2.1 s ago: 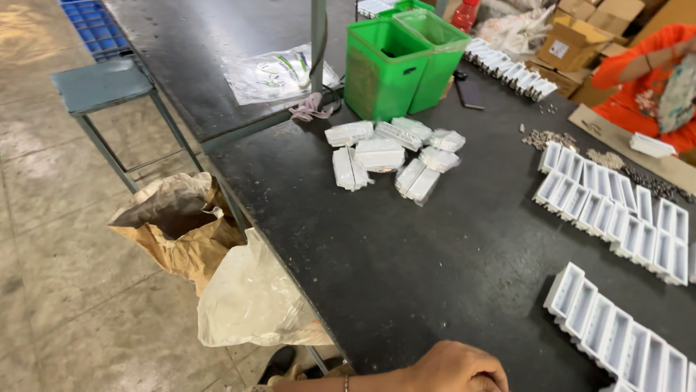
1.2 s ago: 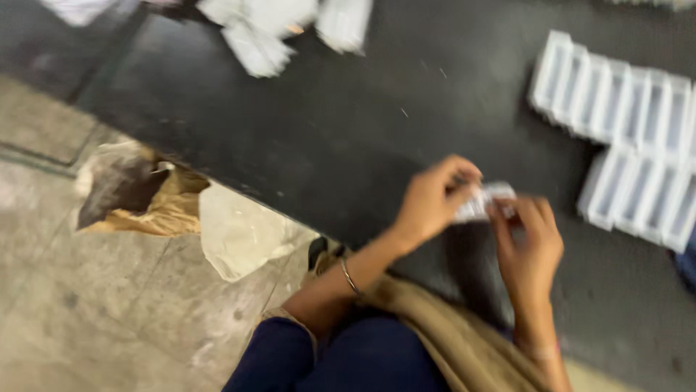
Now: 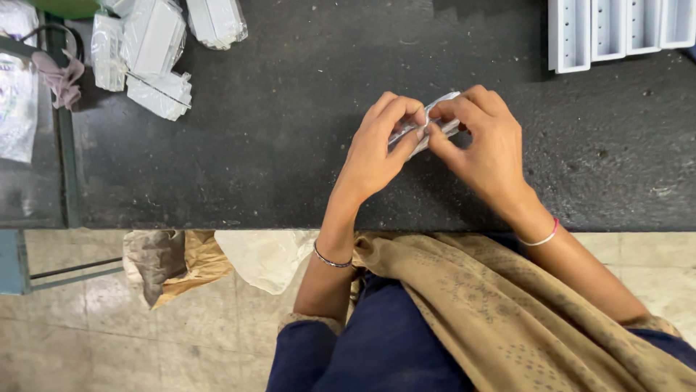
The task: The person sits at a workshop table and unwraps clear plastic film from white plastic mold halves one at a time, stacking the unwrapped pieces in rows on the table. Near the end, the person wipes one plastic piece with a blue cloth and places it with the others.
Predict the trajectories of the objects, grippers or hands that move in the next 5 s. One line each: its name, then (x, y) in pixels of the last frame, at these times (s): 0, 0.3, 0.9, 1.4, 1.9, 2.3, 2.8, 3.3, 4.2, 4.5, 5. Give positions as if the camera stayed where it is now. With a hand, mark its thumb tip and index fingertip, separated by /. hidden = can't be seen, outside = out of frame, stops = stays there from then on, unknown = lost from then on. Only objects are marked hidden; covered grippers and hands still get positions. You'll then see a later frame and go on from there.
white plastic mold half: (428, 123) (431, 118) (426, 118) (431, 132) (425, 130) (430, 132) (432, 137) (449, 146) (450, 160) (436, 139) (437, 144)
white plastic mold half: (433, 133) (435, 128) (429, 130) (436, 141) (429, 137) (432, 141) (436, 147) (441, 158) (449, 170) (435, 150) (434, 154)
clear plastic film wrapper: (428, 125) (430, 122) (425, 124) (432, 136) (424, 131) (429, 128) (427, 134) (445, 141) (449, 146) (439, 127) (441, 133)
left hand: (418, 134)/(419, 120) (420, 138)/(420, 122) (415, 134)/(413, 122) (421, 149)/(418, 137) (414, 129)/(412, 113) (401, 116)/(398, 117) (417, 140)/(408, 113) (433, 137)/(418, 135) (425, 140)/(425, 130) (390, 117)/(385, 120) (400, 137)/(391, 130)
right hand: (430, 129)/(436, 113) (427, 126)/(434, 115) (425, 126)/(425, 115) (453, 104)/(458, 98) (427, 140)/(437, 120) (439, 147)/(454, 135) (454, 148)/(467, 137) (465, 111)/(472, 107) (462, 142)/(471, 136) (489, 126)/(501, 127) (499, 119)/(514, 122)

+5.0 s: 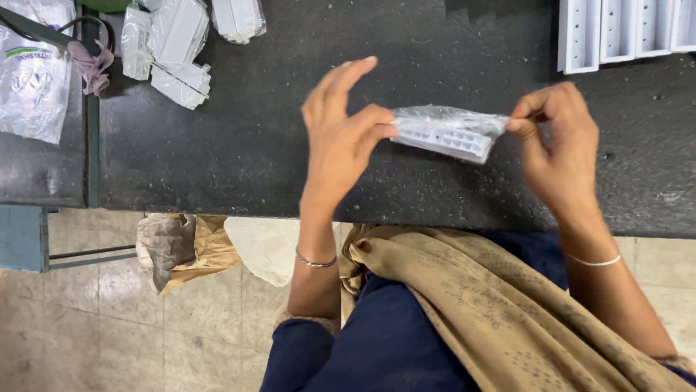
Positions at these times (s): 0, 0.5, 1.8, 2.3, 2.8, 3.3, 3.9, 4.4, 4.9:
white plastic mold half: (440, 138) (433, 148) (419, 139) (507, 90) (540, 20) (556, 25) stops
white plastic mold half: (438, 149) (430, 158) (386, 144) (315, 136) (355, 143) (397, 148) (417, 142) (434, 158) (437, 156)
clear plastic film wrapper: (446, 128) (438, 137) (427, 130) (333, 101) (375, 119) (418, 153) (437, 123) (474, 162) (450, 165)
left hand: (405, 129)/(397, 123) (411, 148)/(410, 144) (387, 143)/(381, 119) (291, 131)/(291, 116) (328, 136)/(333, 119) (370, 133)/(377, 117) (388, 130)/(394, 109) (406, 129)/(421, 129) (386, 134)/(397, 132)
right hand: (506, 117)/(520, 121) (460, 146)/(430, 134) (434, 140)/(434, 105) (516, 114)/(551, 80) (534, 70)/(550, 73) (458, 138)/(445, 126) (487, 152)/(470, 142) (455, 167)/(454, 146) (433, 184)/(435, 146)

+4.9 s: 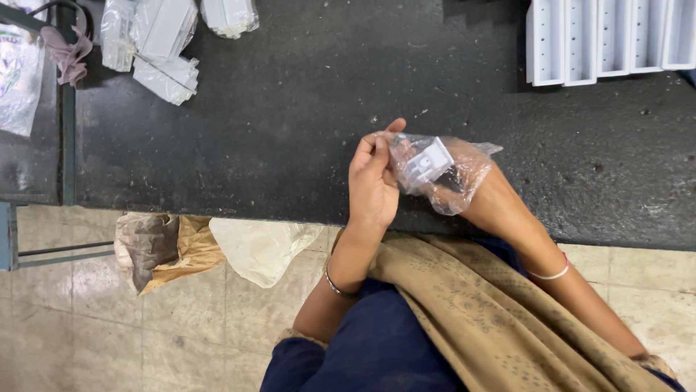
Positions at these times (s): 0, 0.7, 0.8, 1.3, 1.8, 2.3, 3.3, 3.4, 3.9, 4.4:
white plastic mold half: (428, 162) (498, 100) (500, 103) (504, 53) hidden hidden (515, 55) stops
clear plastic film wrapper: (440, 171) (364, 138) (364, 137) (353, 137) (233, 222) hidden hidden hidden hidden hidden
left hand: (378, 138)/(389, 136) (360, 148)/(355, 140) (371, 156)/(357, 144) (339, 153)/(354, 129) (231, 226)/(233, 221) (255, 198)/(240, 198) (242, 207)/(227, 204) (204, 232)/(187, 236) (205, 53)/(142, 54) (206, 70)/(167, 70)
right hand: (424, 189)/(426, 152) (478, 116)/(516, 58) (481, 124)/(512, 77) (487, 112)/(488, 93) unknown

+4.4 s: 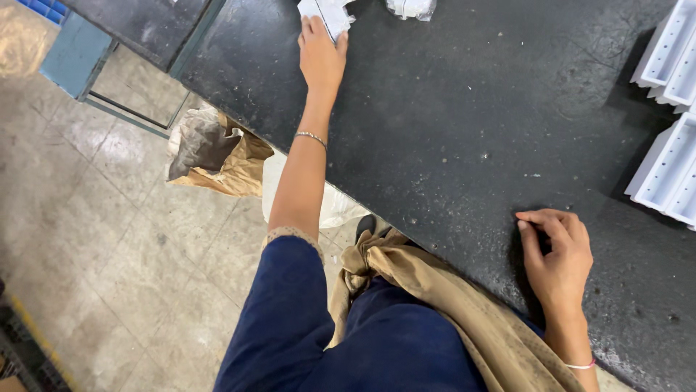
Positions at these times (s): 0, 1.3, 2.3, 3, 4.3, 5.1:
white plastic mold half: (336, 15) (504, 193) (513, 199) stops
white plastic mold half: (315, 19) (485, 188) (492, 195) (492, 194) (497, 193) (492, 196)
clear plastic film wrapper: (326, 16) (496, 191) (502, 196) stops
left hand: (347, 32)/(316, 14) (493, 241)/(470, 196) (502, 241)/(518, 216) (508, 241)/(523, 213) (505, 239)/(526, 215) (478, 198)/(461, 159)
right hand: (523, 223)/(523, 216) (516, 235)/(532, 216) (533, 256)/(530, 254) (554, 253)/(554, 261) (523, 245)/(529, 247) (526, 210)/(545, 193)

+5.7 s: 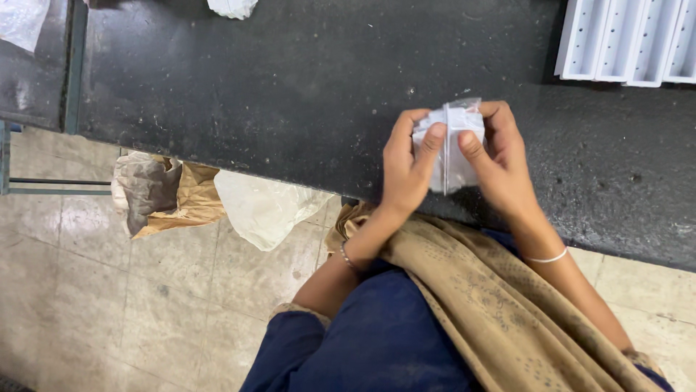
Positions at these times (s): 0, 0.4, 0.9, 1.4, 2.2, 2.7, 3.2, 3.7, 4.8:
white plastic mold half: (464, 147) (472, 174) (479, 184) (484, 189) (509, 166) (490, 169) (535, 89) (527, 78) (527, 78)
white plastic mold half: (433, 150) (442, 176) (450, 188) (450, 198) (450, 188) (417, 178) (354, 134) (405, 155) (443, 162)
clear plastic film wrapper: (448, 146) (456, 175) (464, 185) (466, 196) (478, 190) (457, 177) (393, 122) (430, 110) (437, 146)
left hand: (439, 127)/(433, 114) (439, 131)/(443, 144) (434, 125)/(461, 150) (436, 124)/(464, 160) (435, 117)/(456, 164) (418, 100)/(445, 136) (329, 71)/(362, 87) (384, 87)/(402, 106) (407, 104)/(381, 133)
right hand: (456, 135)/(464, 118) (482, 127)/(472, 135) (509, 126)/(472, 144) (525, 131)/(474, 153) (570, 114)/(510, 143) (519, 142)/(516, 127) (540, 129)/(558, 138) (469, 133)/(480, 124) (484, 160)/(496, 150)

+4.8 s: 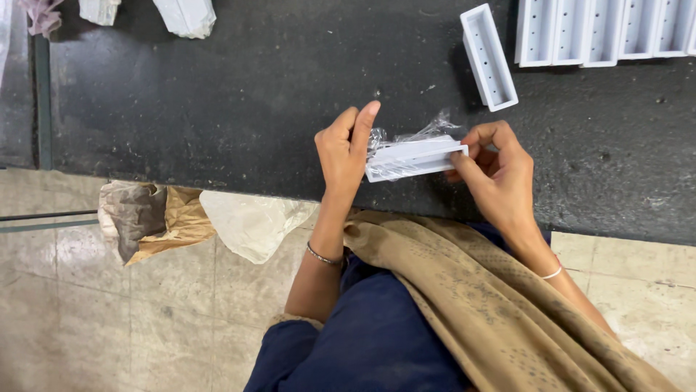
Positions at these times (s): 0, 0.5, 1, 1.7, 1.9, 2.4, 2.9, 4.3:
white plastic mold half: (488, 58) (488, 58) (488, 58) (488, 58) (488, 58) (488, 58) (488, 58) (486, 20)
white plastic mold half: (415, 159) (409, 172) (471, 130) (471, 114) (472, 109) (455, 112) (440, 94) (464, 24)
clear plastic film wrapper: (408, 144) (426, 151) (341, 136) (315, 144) (211, 199) hidden hidden hidden
left hand: (373, 106)/(353, 137) (422, 152)/(419, 134) (323, 118)/(320, 120) (298, 161)/(295, 155) (215, 209)/(208, 202) (281, 159)/(282, 152) (273, 154)/(269, 141) (449, 21)/outside
right hand: (455, 153)/(466, 142) (447, 170)/(443, 163) (506, 146)/(522, 141) (500, 162)/(515, 146) (507, 158)/(519, 143) (490, 157)/(504, 145) (461, 142)/(471, 131) (467, 84)/(465, 69)

